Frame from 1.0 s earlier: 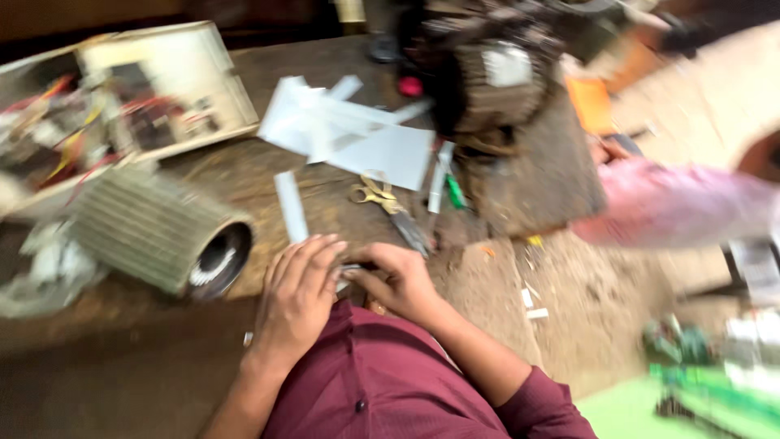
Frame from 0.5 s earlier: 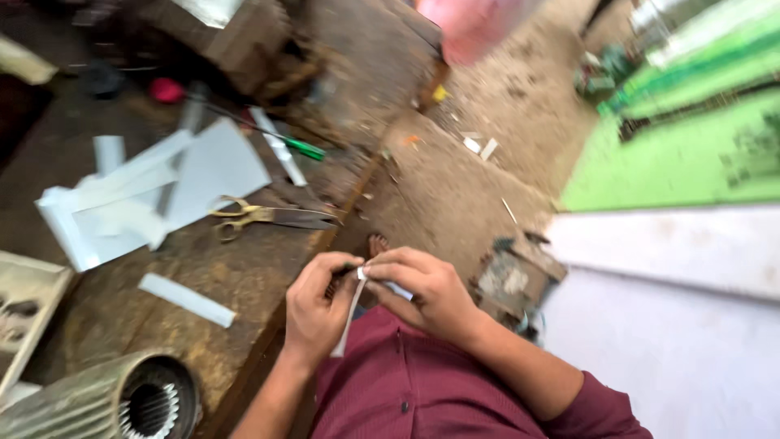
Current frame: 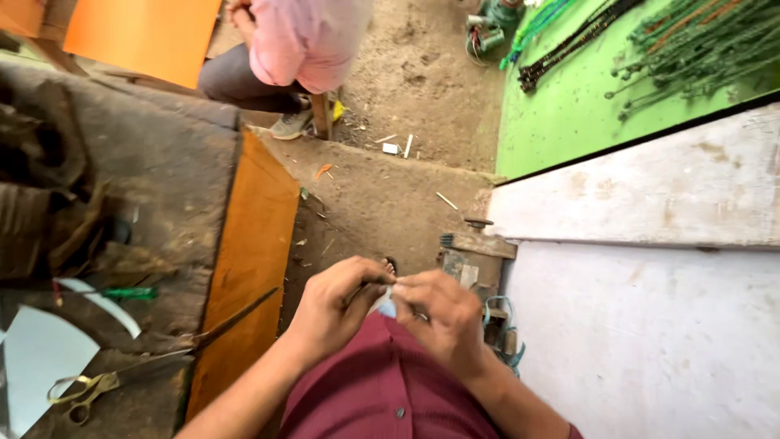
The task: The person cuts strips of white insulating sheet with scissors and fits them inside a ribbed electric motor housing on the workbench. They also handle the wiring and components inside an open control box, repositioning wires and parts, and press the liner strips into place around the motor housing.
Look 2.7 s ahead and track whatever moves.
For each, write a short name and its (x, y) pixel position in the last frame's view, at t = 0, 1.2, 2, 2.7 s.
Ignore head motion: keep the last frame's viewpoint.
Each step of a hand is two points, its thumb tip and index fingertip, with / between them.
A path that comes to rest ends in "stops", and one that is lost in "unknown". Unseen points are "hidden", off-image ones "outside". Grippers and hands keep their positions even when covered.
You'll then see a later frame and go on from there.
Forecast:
narrow white insulating strip: (389, 291) hidden outside outside
left hand: (381, 292)/(382, 281) outside outside outside
right hand: (396, 301)/(400, 290) outside outside outside

